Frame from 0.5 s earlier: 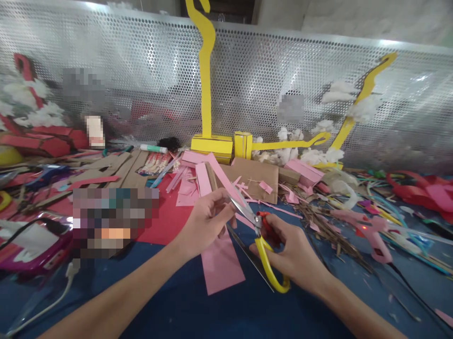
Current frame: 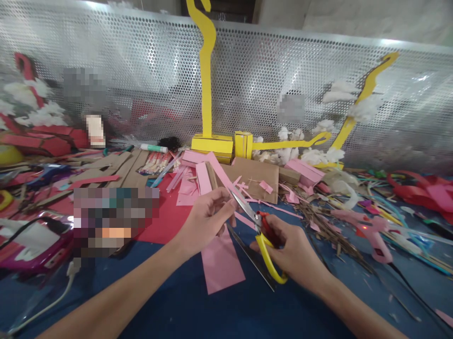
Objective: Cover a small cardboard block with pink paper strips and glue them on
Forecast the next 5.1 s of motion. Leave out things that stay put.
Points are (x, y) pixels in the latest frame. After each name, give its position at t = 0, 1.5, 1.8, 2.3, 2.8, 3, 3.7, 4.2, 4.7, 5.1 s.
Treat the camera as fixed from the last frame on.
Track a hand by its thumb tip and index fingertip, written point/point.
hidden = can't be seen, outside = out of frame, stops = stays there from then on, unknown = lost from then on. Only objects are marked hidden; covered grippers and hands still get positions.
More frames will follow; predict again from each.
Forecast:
narrow pink paper strip: (226, 183) (232, 187) (233, 190) (234, 192) (239, 198) (237, 200) (246, 208) (246, 219) (246, 225) (244, 219)
left hand: (238, 201)/(234, 209) (237, 201)/(235, 212) (238, 203)/(235, 215) (235, 198)/(234, 208) (241, 204)/(237, 215) (241, 205)/(239, 214) (245, 212)/(244, 220) (240, 205)/(240, 212) (244, 207)/(243, 214) (238, 203)/(234, 214)
right hand: (252, 244)/(267, 239) (251, 241)/(266, 233) (250, 241)/(265, 237) (250, 240)/(266, 236) (249, 240)/(266, 239) (250, 238)/(267, 240) (248, 240)/(268, 241) (250, 241)/(266, 242) (251, 238)/(261, 243) (254, 231)/(261, 238)

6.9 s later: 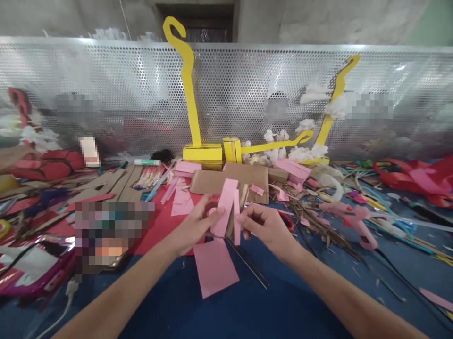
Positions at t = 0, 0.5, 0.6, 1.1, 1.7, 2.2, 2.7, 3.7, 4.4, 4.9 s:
narrow pink paper strip: (237, 218) (240, 212) (241, 212) (240, 212) (238, 208) (238, 205) (242, 205) (275, 216) stops
small cardboard block partly covered in pink: (228, 208) (233, 211) (234, 211) (234, 208) (232, 207) (231, 206) (233, 205) (213, 193) stops
pink hot glue gun: (353, 217) (353, 217) (353, 217) (353, 217) (353, 217) (353, 217) (353, 217) (353, 217) (342, 207) (334, 201)
left hand: (223, 207)/(223, 195) (234, 219)/(231, 199) (235, 219)/(231, 199) (239, 231)/(230, 198) (239, 232)/(230, 200) (237, 227)/(225, 195) (233, 225)/(222, 190) (220, 200)/(209, 187) (215, 199)/(217, 194) (217, 200)/(218, 194)
right hand: (237, 216)/(245, 227) (241, 211)/(248, 223) (241, 211)/(249, 223) (240, 212)/(245, 203) (237, 214)/(237, 205) (238, 214)/(245, 207) (237, 215)/(242, 221) (298, 223)/(303, 227) unknown

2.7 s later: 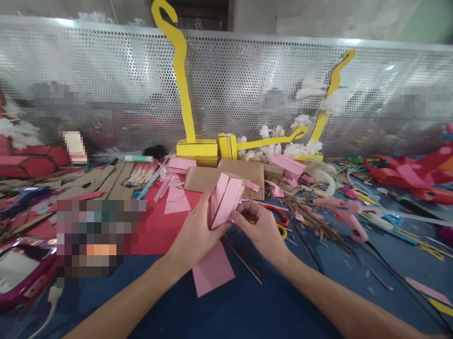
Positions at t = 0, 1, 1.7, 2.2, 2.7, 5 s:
narrow pink paper strip: (237, 202) (270, 214) stops
small cardboard block partly covered in pink: (228, 202) (208, 190) (209, 189) (211, 190) (212, 190) (218, 197)
pink hot glue gun: (345, 210) (345, 210) (335, 202) (329, 197) hidden (266, 211)
left hand: (228, 222)/(217, 187) (215, 197)/(204, 183) (210, 195)/(212, 190) (212, 197)/(213, 191) (211, 198)/(210, 194) (222, 211)/(220, 198)
right hand: (233, 212)/(238, 218) (293, 219)/(298, 223) unknown

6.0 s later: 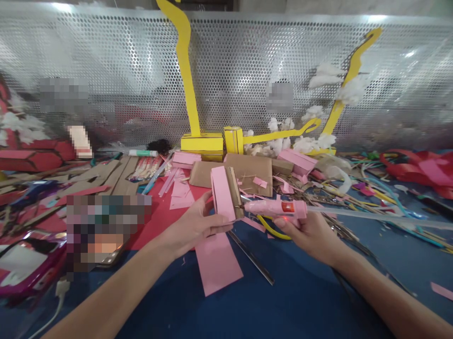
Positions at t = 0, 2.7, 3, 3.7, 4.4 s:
small cardboard block partly covered in pink: (226, 194) (233, 201) stops
pink hot glue gun: (281, 208) (288, 202) (286, 206) (290, 199) (293, 195)
right hand: (273, 220)/(267, 222) (279, 211)/(294, 233) (278, 214)/(290, 231) (281, 207)/(312, 230) (285, 205)/(295, 228)

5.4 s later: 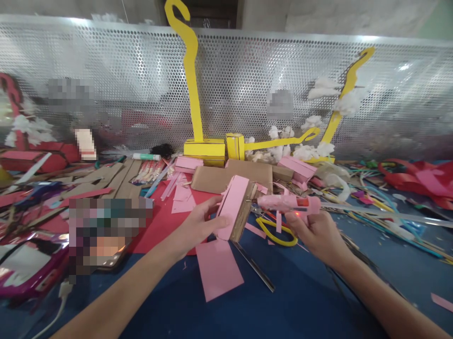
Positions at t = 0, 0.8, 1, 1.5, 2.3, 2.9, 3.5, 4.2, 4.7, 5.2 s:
narrow pink paper strip: (279, 221) (279, 221) (279, 221) (279, 221) (279, 221) (279, 221) (282, 212) (240, 206) (238, 206) (244, 209)
small cardboard block partly covered in pink: (236, 208) (225, 197) (223, 197) (224, 197) (223, 195) (202, 180) (210, 184) (222, 196) (227, 199) (231, 204)
pink hot glue gun: (293, 203) (366, 202) (366, 214) (363, 214) (361, 217) stops
left hand: (232, 219)/(233, 199) (224, 204)/(223, 192) (224, 204)/(223, 194) (223, 204)/(223, 195) (223, 202)/(222, 193) (204, 187)/(202, 182) (212, 192)/(211, 181) (222, 202)/(220, 193) (228, 209)/(225, 194) (231, 212)/(228, 198)
right hand: (285, 212)/(308, 239) (360, 204)/(359, 228) (361, 217)/(362, 236) (357, 215)/(358, 231) (382, 251)/(383, 245) (245, 222)/(240, 218) (278, 207)/(281, 211) (241, 204)/(253, 214) (243, 202)/(252, 211) (245, 207)/(253, 215)

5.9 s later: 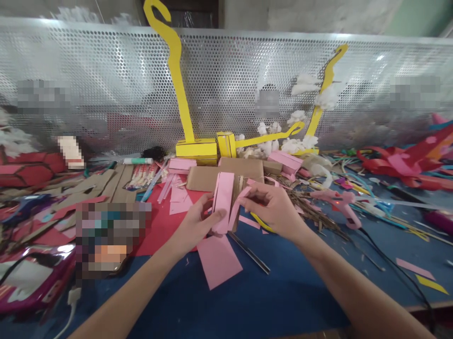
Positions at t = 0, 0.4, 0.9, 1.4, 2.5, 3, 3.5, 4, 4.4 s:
right hand: (238, 199)/(240, 205) (239, 200)/(241, 205) (238, 201)/(239, 204) (237, 201)/(238, 205) (246, 192)/(245, 192) (254, 188)/(244, 184) (251, 191)/(249, 189) (251, 191)/(251, 196) (250, 190)/(250, 194)

